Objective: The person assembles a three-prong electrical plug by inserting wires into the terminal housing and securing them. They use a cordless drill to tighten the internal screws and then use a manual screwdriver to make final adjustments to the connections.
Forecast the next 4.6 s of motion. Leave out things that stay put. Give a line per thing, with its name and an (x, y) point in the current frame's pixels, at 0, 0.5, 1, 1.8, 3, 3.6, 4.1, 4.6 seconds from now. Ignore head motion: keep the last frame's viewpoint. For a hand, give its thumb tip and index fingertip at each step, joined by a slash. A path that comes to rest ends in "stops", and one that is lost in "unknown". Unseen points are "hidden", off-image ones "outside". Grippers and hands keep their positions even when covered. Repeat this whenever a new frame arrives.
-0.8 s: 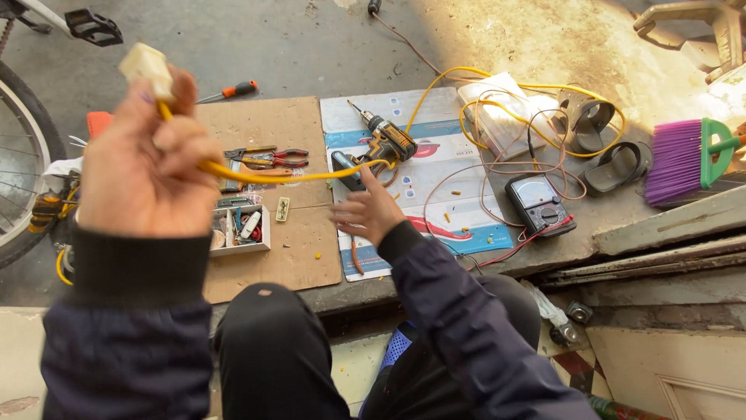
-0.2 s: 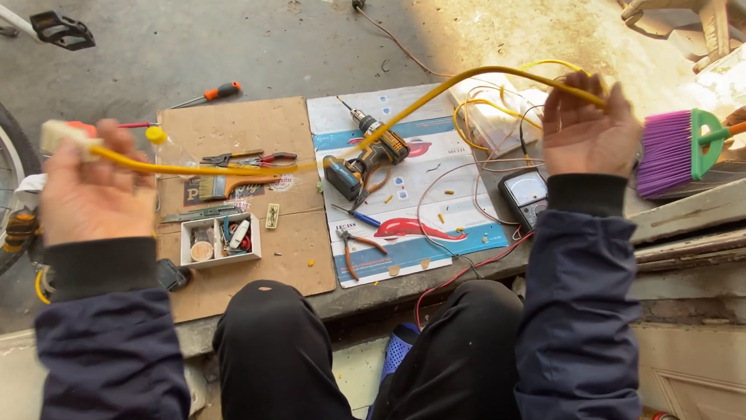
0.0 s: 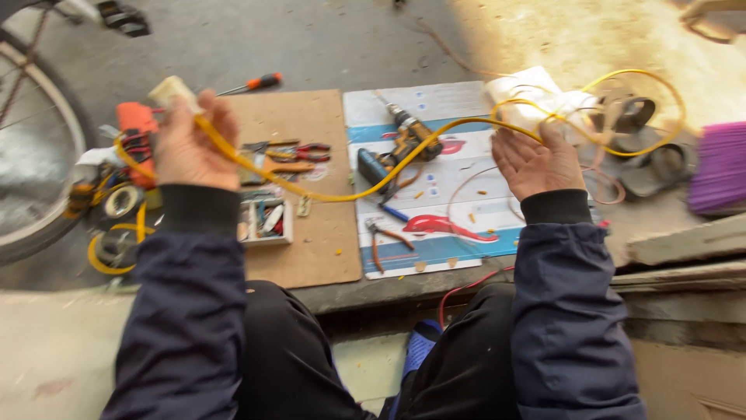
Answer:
yellow power cord with white plug: (350, 196) (294, 173) (317, 154) (337, 155) (343, 161) (348, 158) (352, 162) (353, 164)
left hand: (180, 95)/(184, 100) (192, 107)/(200, 103) (263, 114)/(259, 100) (289, 121)/(288, 115) (284, 125)/(278, 120) (339, 148)/(336, 143) (329, 141)/(327, 135) (323, 139)/(320, 135)
right hand: (541, 121)/(516, 130) (304, 183)/(309, 197) (326, 155)/(327, 171) (348, 161)/(350, 177) (357, 162)/(357, 168) (359, 157)/(358, 171) (359, 170)/(353, 164) (362, 184)/(362, 178)

